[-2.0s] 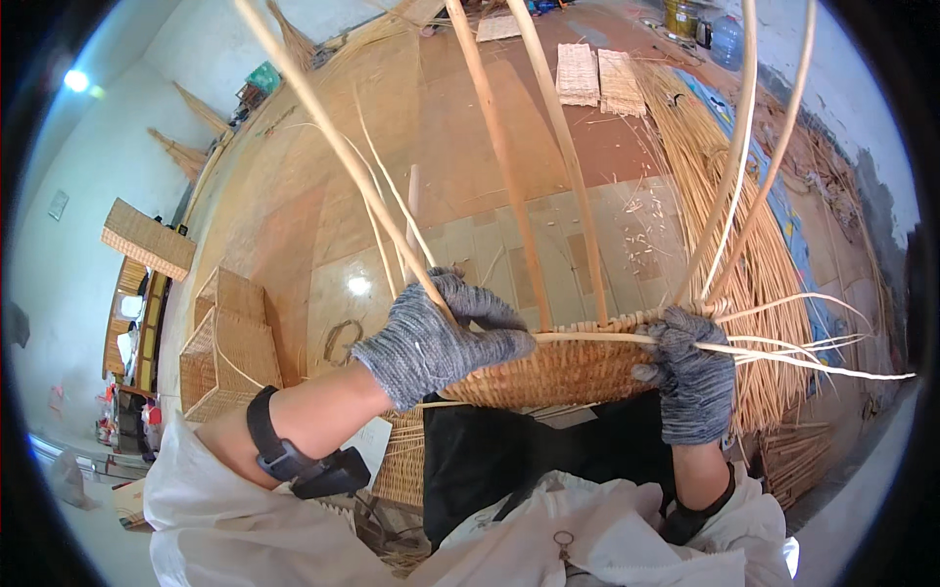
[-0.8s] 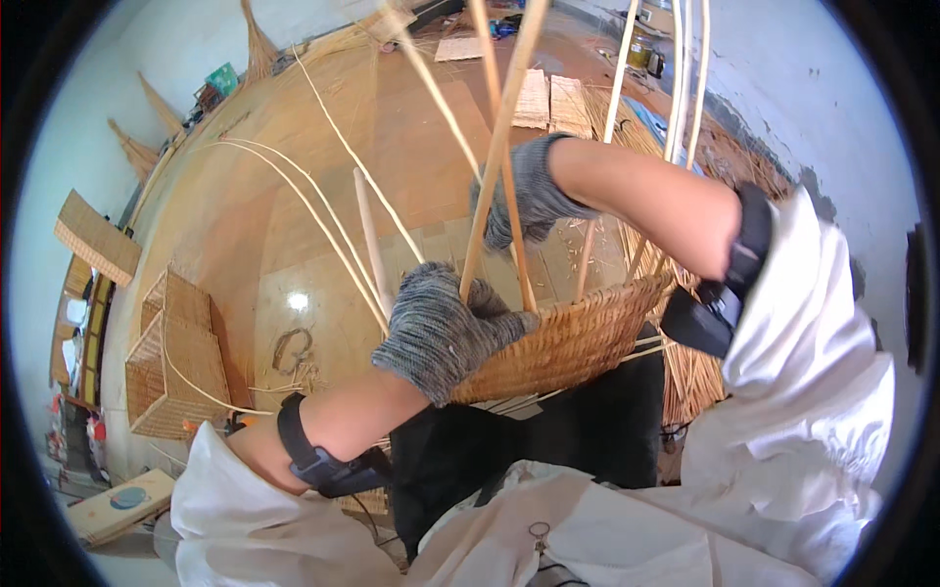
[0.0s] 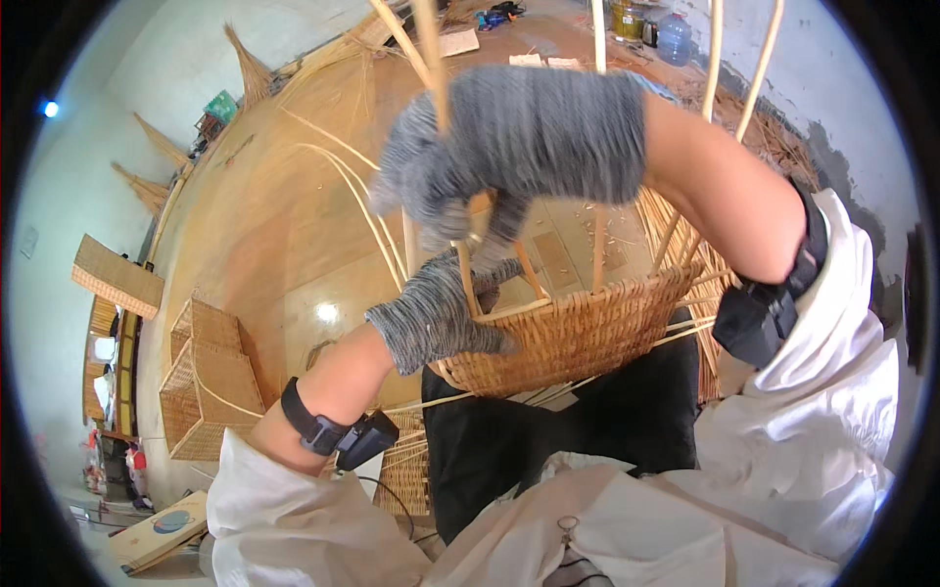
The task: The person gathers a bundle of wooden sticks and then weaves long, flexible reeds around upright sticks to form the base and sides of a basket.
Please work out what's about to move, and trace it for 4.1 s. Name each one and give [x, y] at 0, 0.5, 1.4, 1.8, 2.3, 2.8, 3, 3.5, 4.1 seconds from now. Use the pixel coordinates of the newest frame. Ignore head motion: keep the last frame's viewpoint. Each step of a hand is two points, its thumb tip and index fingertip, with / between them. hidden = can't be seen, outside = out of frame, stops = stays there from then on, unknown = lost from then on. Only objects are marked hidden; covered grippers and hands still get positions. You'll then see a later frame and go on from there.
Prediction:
woven wicker basket: [566, 340] [573, 339] [572, 335] [578, 331] [538, 342] [572, 332] [569, 337] [607, 327] [576, 328]
left hand: [508, 351]/[516, 271] [539, 324]/[542, 297] [578, 302]/[543, 292] [574, 292]/[537, 284] [552, 297]/[556, 245] [558, 330]/[553, 248] [604, 302]/[611, 266] [625, 288]/[608, 276] [597, 277]/[581, 245]
right hand: [457, 207]/[443, 202] [678, 318]/[683, 313] [667, 320]/[657, 301] [622, 169]/[630, 182] [599, 252]/[595, 245] [682, 264]/[673, 235] [701, 285]/[695, 274] [698, 271]/[691, 272] [630, 184]/[636, 187]

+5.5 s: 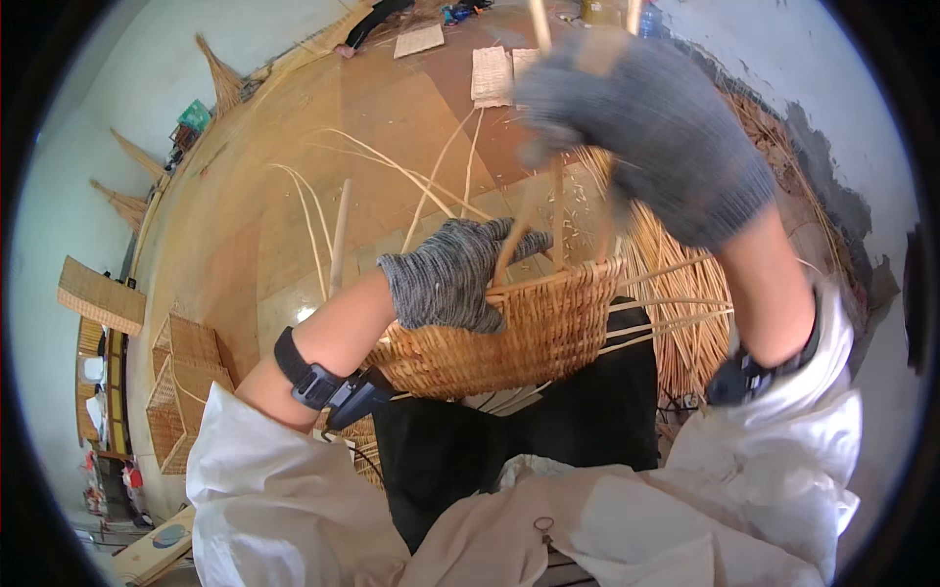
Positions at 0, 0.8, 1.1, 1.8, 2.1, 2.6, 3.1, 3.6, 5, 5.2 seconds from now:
woven wicker basket: [507, 338] [548, 317] [537, 324] [564, 320] [561, 319] [560, 328] [548, 331] [550, 331] [534, 324] [553, 329]
left hand: [497, 322]/[542, 239] [582, 259]/[567, 254] [574, 266]/[567, 260] [572, 266]/[563, 258] [572, 252]/[562, 252] [585, 261]/[576, 254] [596, 279]/[582, 268] [569, 302]/[568, 277] [545, 309]/[567, 253] [550, 312]/[546, 266]
right hand: [551, 112]/[548, 107] [639, 216]/[616, 214] [568, 273]/[575, 253] [670, 224]/[637, 209] [626, 243]/[622, 205] [659, 250]/[645, 236] [645, 201]/[624, 208] [488, 143]/[481, 147] [614, 268]/[613, 238] [476, 173]/[472, 156]

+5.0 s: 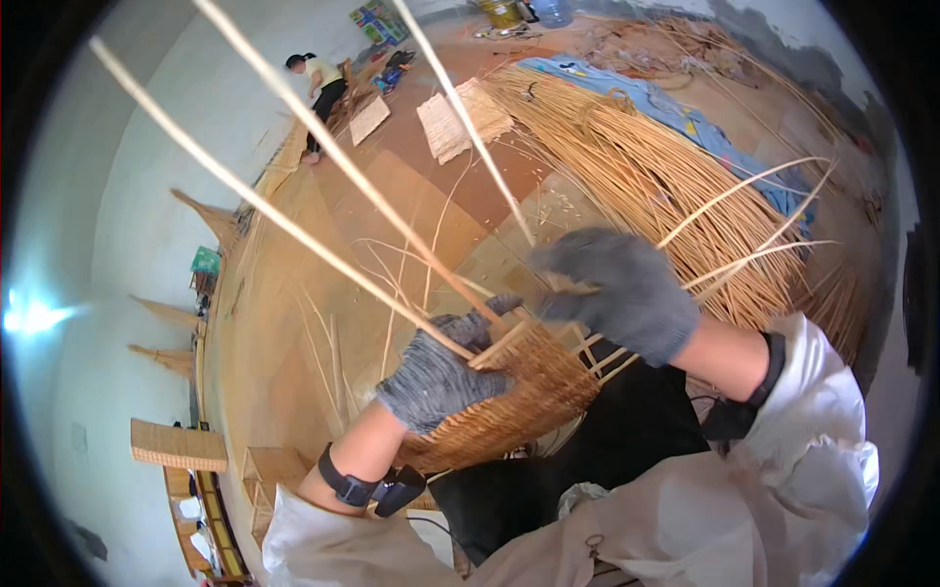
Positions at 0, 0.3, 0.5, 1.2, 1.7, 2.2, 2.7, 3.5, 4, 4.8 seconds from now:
woven wicker basket: [507, 396] [509, 406] [509, 400] [518, 411] [324, 212] [130, 346] [179, 307] [481, 435] [493, 417] [450, 466]
left hand: [513, 378]/[515, 315] [518, 379]/[499, 337] [511, 391]/[499, 341] [549, 312]/[534, 292] [52, 374]/[56, 359] [65, 452]/[62, 428] [69, 399]/[71, 370] [384, 486]/[384, 463] [396, 463]/[390, 447] [427, 447]/[419, 419]
right hand: [544, 327]/[532, 297] [365, 322]/[356, 309] [576, 329]/[558, 287] [635, 222]/[602, 214] [367, 472]/[360, 461] [626, 47]/[622, 27] unknown

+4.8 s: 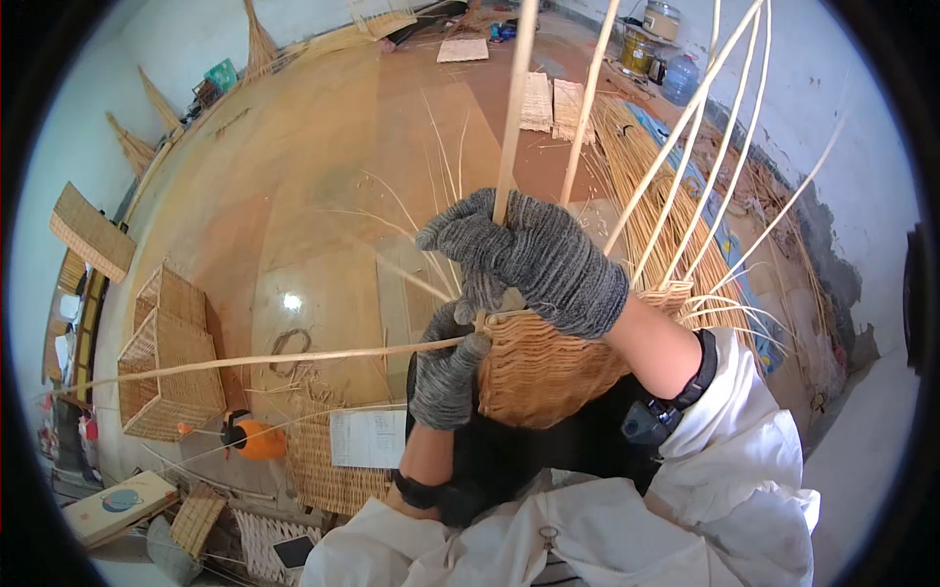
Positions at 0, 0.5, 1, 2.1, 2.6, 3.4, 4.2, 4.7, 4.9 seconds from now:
woven wicker basket: [551, 367] [544, 379] [567, 382] [426, 342] [463, 339] [554, 368] [553, 373] [552, 371] [559, 366]
short wooden stick: hidden hidden hidden hidden hidden [494, 159] [459, 207] [441, 245] [443, 240]
left hand: [489, 345]/[477, 315] [504, 341]/[485, 320] [539, 359]/[506, 326] [363, 314]/[373, 303] [443, 306]/[447, 301] [485, 341]/[466, 298] [521, 359]/[510, 312] [507, 349]/[493, 313] [504, 349]/[496, 313]
right hand: [449, 248]/[432, 247] [519, 323]/[515, 318] [411, 298]/[403, 256] [677, 507]/[675, 509] [631, 550]/[632, 550] [445, 233]/[432, 220] [446, 251]/[449, 262] [428, 267]/[433, 266] [516, 264]/[495, 236]

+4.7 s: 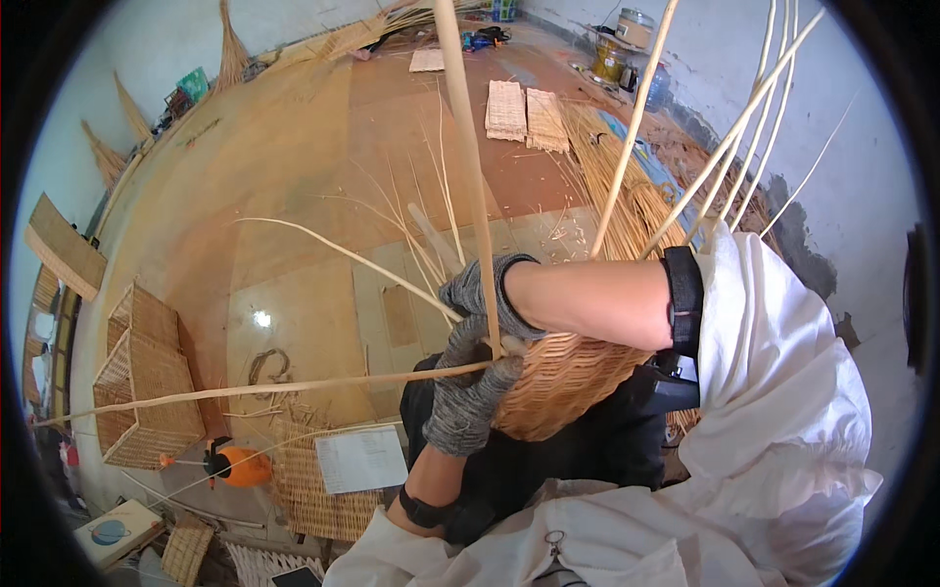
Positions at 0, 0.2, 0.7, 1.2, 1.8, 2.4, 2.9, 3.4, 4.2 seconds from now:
woven wicker basket: [566, 382] [571, 376] [585, 370] [581, 396] [547, 389] [537, 386] [529, 369] [547, 370] [548, 390]
short wooden stick: [441, 257] [457, 252] [472, 276] [515, 285] [440, 278] [441, 272] [423, 281] [408, 288] [435, 297]
left hand: [519, 363]/[500, 326] [515, 363]/[502, 326] [514, 369]/[515, 335] [535, 389]/[523, 370] [492, 366]/[468, 369] [500, 345]/[484, 339] [477, 284]/[466, 289] [514, 316]/[500, 317] [521, 378]/[508, 346]
right hand: [428, 280]/[431, 278] [537, 276]/[508, 247] [586, 168]/[560, 183] [680, 364]/[663, 361] [604, 327]/[591, 324] [567, 319]/[575, 316] [599, 308]/[593, 298] [507, 126]/[505, 141] [397, 257]/[424, 279]

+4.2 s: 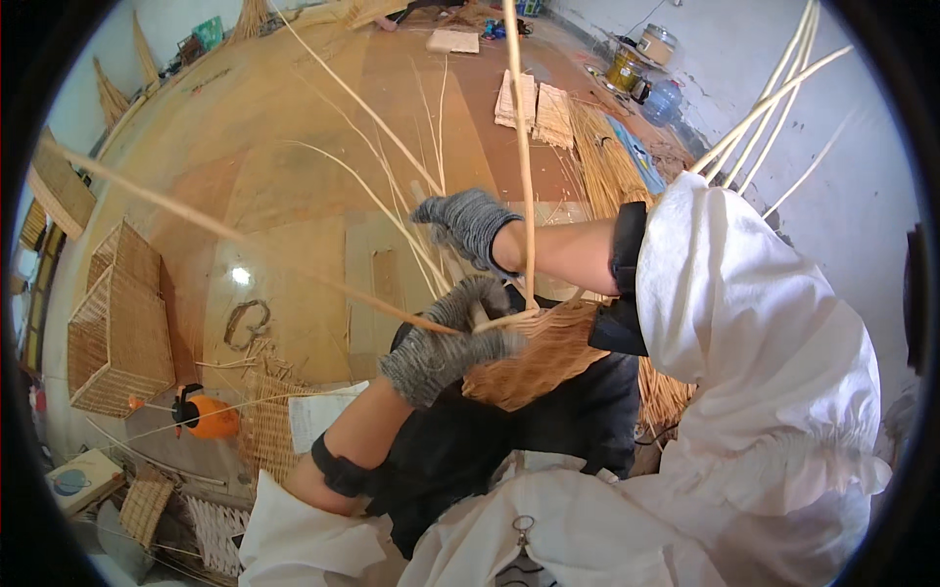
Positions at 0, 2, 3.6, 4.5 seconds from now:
woven wicker basket: [540, 355] [547, 336] [522, 356] [487, 326]
left hand: [520, 336]/[508, 307] [508, 323]/[509, 269] [495, 325]/[499, 300] [465, 263]/[437, 259]
right hand: [407, 212]/[429, 237] [497, 73]/[489, 88] [610, 318]/[604, 310] [549, 253]/[543, 249]

